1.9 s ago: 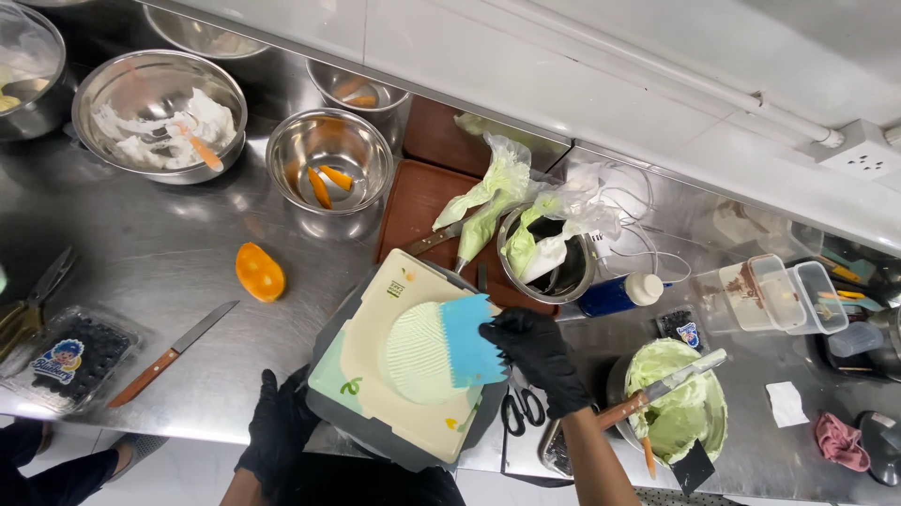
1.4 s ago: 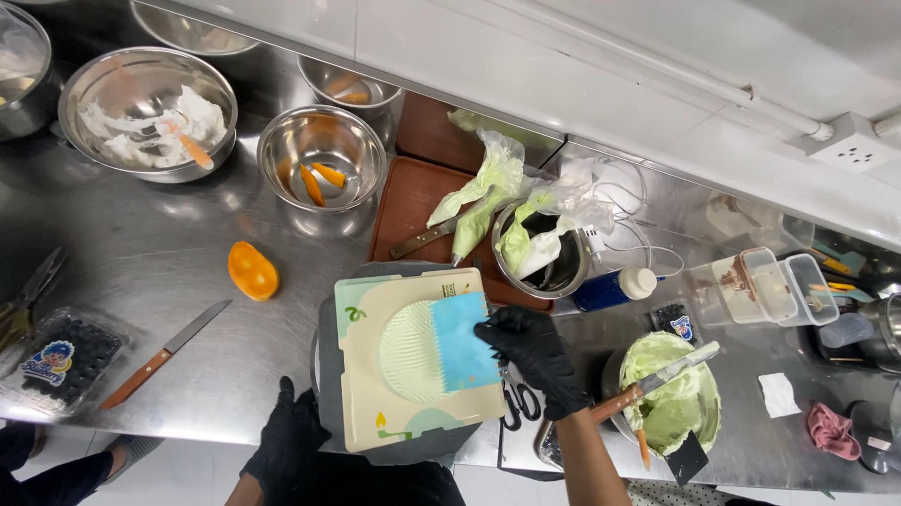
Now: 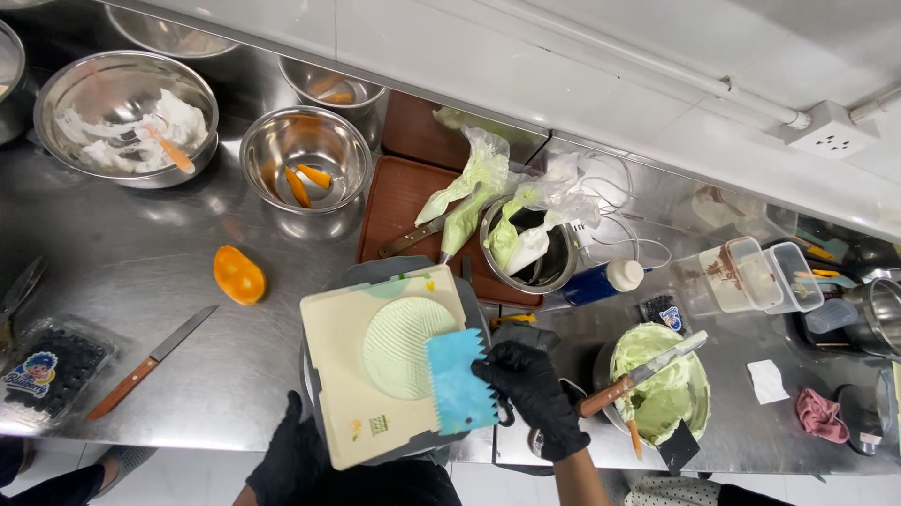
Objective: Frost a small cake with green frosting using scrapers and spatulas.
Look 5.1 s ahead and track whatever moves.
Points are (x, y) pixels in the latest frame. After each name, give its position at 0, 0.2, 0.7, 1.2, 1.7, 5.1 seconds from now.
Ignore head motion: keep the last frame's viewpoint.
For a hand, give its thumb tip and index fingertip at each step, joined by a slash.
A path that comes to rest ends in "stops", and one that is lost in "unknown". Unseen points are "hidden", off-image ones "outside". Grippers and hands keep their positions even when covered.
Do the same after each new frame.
blue serrated comb scraper: (460, 381) (431, 406) (442, 394) (444, 391) (446, 392) (673, 364)
black flat scraper: (679, 447) (679, 447) (679, 447) (679, 447) (679, 447) (662, 462)
green frosted cake on square board: (410, 349) (414, 348) (416, 348) (408, 347) (413, 348) (388, 332)
cake turntable with grey mat: (393, 365) (395, 367) (394, 366) (388, 367) (391, 366) (370, 349)
left hand: (283, 387)/(332, 391) (261, 372)/(320, 370) (256, 362)/(317, 346) (281, 378)/(326, 379) (274, 354)/(326, 343) unknown
right hand: (476, 365)/(481, 365) (448, 392)/(459, 395) (455, 384)/(468, 395) (459, 378)/(471, 389) (459, 379)/(472, 390) (666, 485)/(669, 472)

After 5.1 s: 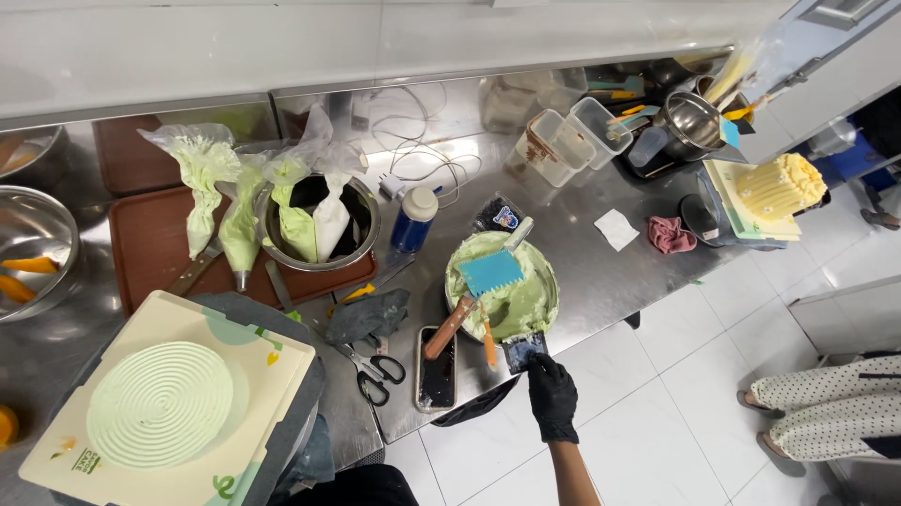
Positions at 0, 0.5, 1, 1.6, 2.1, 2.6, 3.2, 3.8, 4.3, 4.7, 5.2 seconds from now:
black flat scraper: (525, 351) (577, 339) (547, 335) (512, 387) (389, 325) (388, 344) (422, 346) (400, 365) (441, 351) (435, 344) (429, 377)
dark grey cloth: (366, 318) (366, 318) (366, 318) (358, 300) (354, 317) (340, 318) (371, 341) (372, 331) (371, 347) (374, 367) (341, 353)
right hand: (534, 370)/(531, 357) (573, 354)/(571, 348) (553, 346)/(549, 355) (522, 405)/(519, 401) (389, 349)/(385, 330) (381, 378)/(376, 367) (429, 379)/(420, 370) (404, 398)/(404, 395) (444, 382)/(440, 375) (431, 376)/(426, 364) (439, 396)/(434, 386)

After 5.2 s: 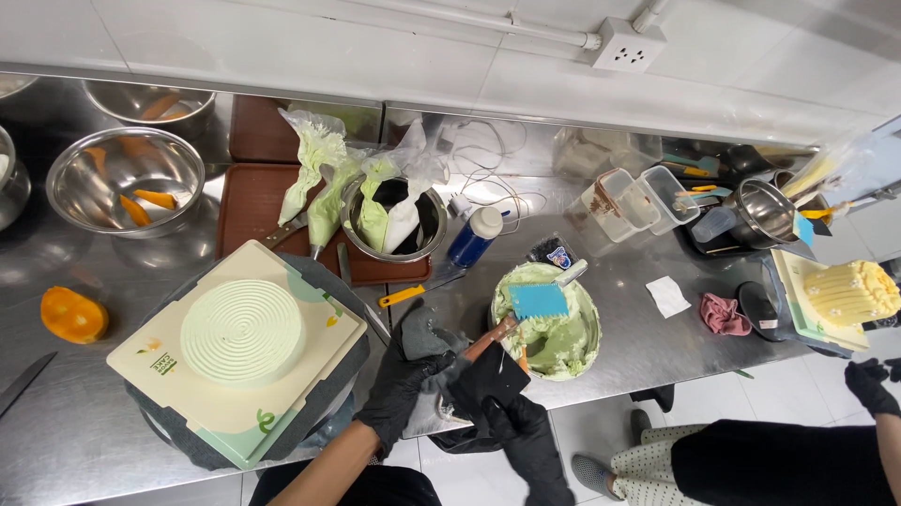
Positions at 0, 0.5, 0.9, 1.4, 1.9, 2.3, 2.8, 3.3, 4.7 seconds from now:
black flat scraper: (487, 385) (487, 416) (486, 426) (493, 406) (415, 390) (337, 364) (297, 367) (297, 360) (295, 358)
dark grey cloth: (427, 335) (469, 386) (450, 350) (422, 328) (415, 324) stops
green frosted cake on square board: (241, 332) (241, 332) (241, 332) (241, 332) (241, 332) (275, 332) (267, 328) (265, 327) (271, 333)
cake turntable with grey mat: (245, 360) (245, 360) (245, 360) (245, 360) (245, 360) (265, 364) (244, 356) (239, 349) (250, 355)
left hand: (450, 366)/(430, 317) (469, 431)/(477, 347) (464, 377)/(455, 297) (440, 393)/(429, 347) (348, 426)/(355, 411) (243, 465)/(255, 440) (148, 416)/(220, 393) (106, 401)/(190, 373) (144, 395)/(218, 397)
right hand: (493, 406)/(489, 396) (482, 450)/(492, 445) (495, 444)/(496, 437) (510, 437)/(508, 427) (435, 386)/(430, 369) (354, 352)/(356, 348) (310, 358)/(319, 359) (306, 352)/(319, 355) (308, 349)/(322, 356)

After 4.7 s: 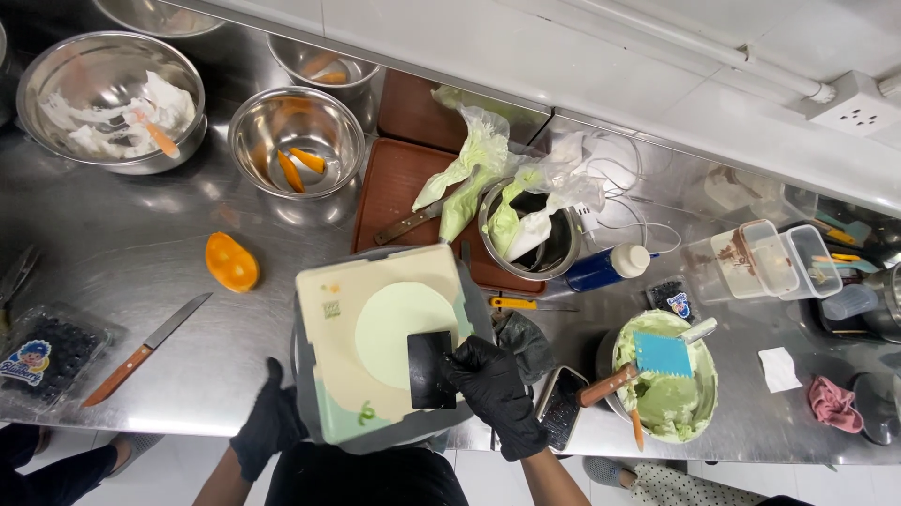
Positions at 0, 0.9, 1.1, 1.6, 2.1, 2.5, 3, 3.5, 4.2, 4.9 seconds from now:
black flat scraper: (431, 370) (434, 367) (435, 367) (431, 375) (432, 371) (431, 375) (428, 368) (431, 366) (519, 366) (469, 349)
left hand: (266, 356)/(323, 367) (252, 350)/(317, 343) (248, 339)/(318, 344) (271, 356)/(311, 342) (255, 335)/(317, 335) (235, 334)/(304, 327) (275, 334)/(321, 343) (250, 330)/(309, 327) (240, 311)/(301, 316) (292, 357)/(324, 359)
right hand: (445, 363)/(457, 374) (447, 363)/(458, 370) (449, 362)/(459, 370) (444, 368)/(457, 377) (445, 365)/(458, 376) (444, 367)/(457, 378) (443, 363)/(457, 373) (447, 362)/(458, 369) (535, 378)/(536, 374) (467, 373)/(471, 358)

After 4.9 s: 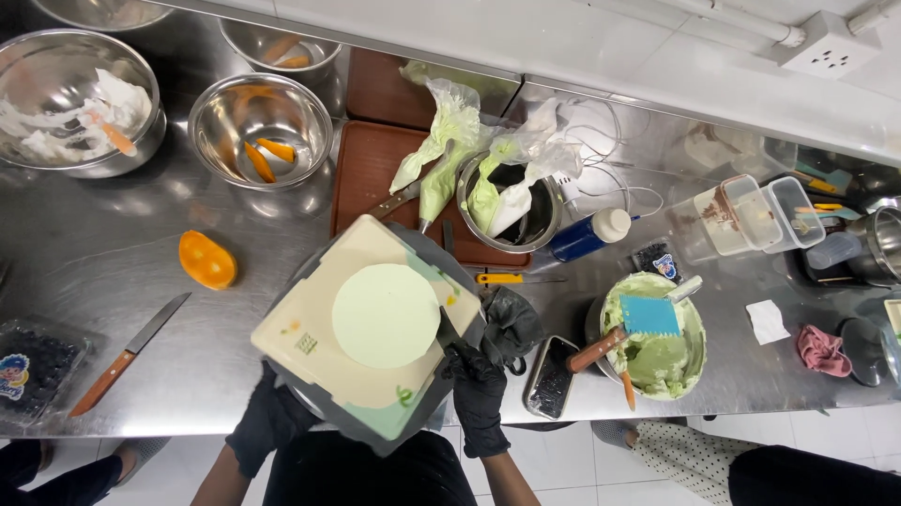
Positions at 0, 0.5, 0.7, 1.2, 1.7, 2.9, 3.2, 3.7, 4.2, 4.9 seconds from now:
black flat scraper: (452, 335) (437, 355) (437, 354) (433, 353) (434, 356) (437, 347) (435, 344) (440, 345) stops
left hand: (275, 359)/(309, 357) (296, 370)/(335, 360) (258, 366)/(299, 351) (261, 372)/(306, 354) (265, 366)/(309, 357) (311, 379)/(327, 363) (262, 357)/(315, 356) (305, 399)/(328, 385) (338, 389)/(342, 373) (243, 355)/(299, 344)
right hand: (452, 359)/(455, 343) (442, 384)/(443, 367) (443, 383)/(442, 369) (440, 385)/(438, 371) (442, 390)/(439, 376) (443, 375)/(444, 365) (439, 372)/(440, 361) (442, 375)/(443, 365) stops

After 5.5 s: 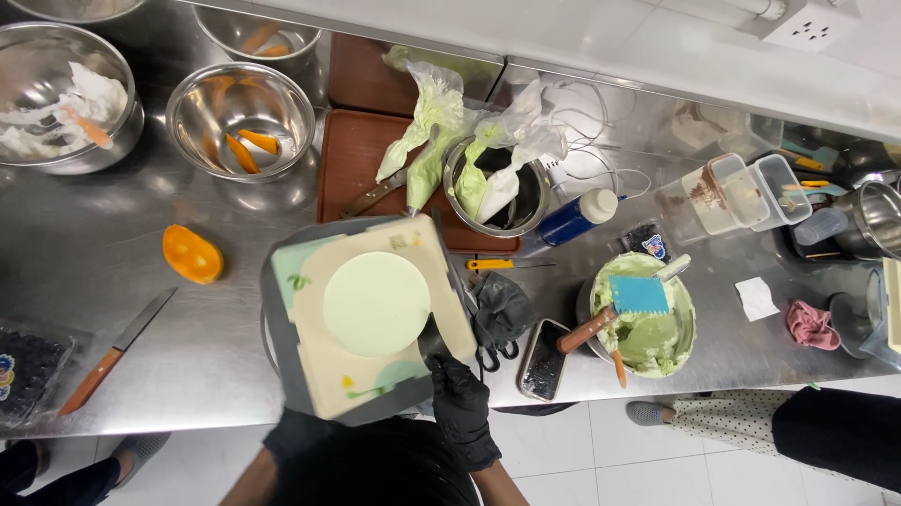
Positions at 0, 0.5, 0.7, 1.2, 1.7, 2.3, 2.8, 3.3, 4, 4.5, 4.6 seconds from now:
black flat scraper: (431, 340) (428, 340) (430, 343) (430, 341) (430, 343) (427, 346) (428, 344) (433, 344) (516, 328) (464, 336) (421, 343)
left hand: (300, 357)/(320, 343) (292, 363)/(332, 357) (255, 347)/(304, 337) (254, 357)/(300, 339) (239, 344)/(294, 335) (303, 361)/(312, 337) (300, 367)/(312, 349) (268, 362)/(298, 351) (369, 414)/(367, 382) (266, 374)/(308, 361) (245, 369)/(300, 359)
right hand: (436, 369)/(436, 356) (430, 368)/(431, 357) (433, 370)/(434, 360) (433, 372)/(433, 361) (435, 375)/(435, 365) (432, 377)/(432, 366) (434, 373)/(433, 361) (438, 372)/(439, 362) (521, 363)/(533, 348) (484, 335)/(486, 327) (445, 336)/(447, 327)

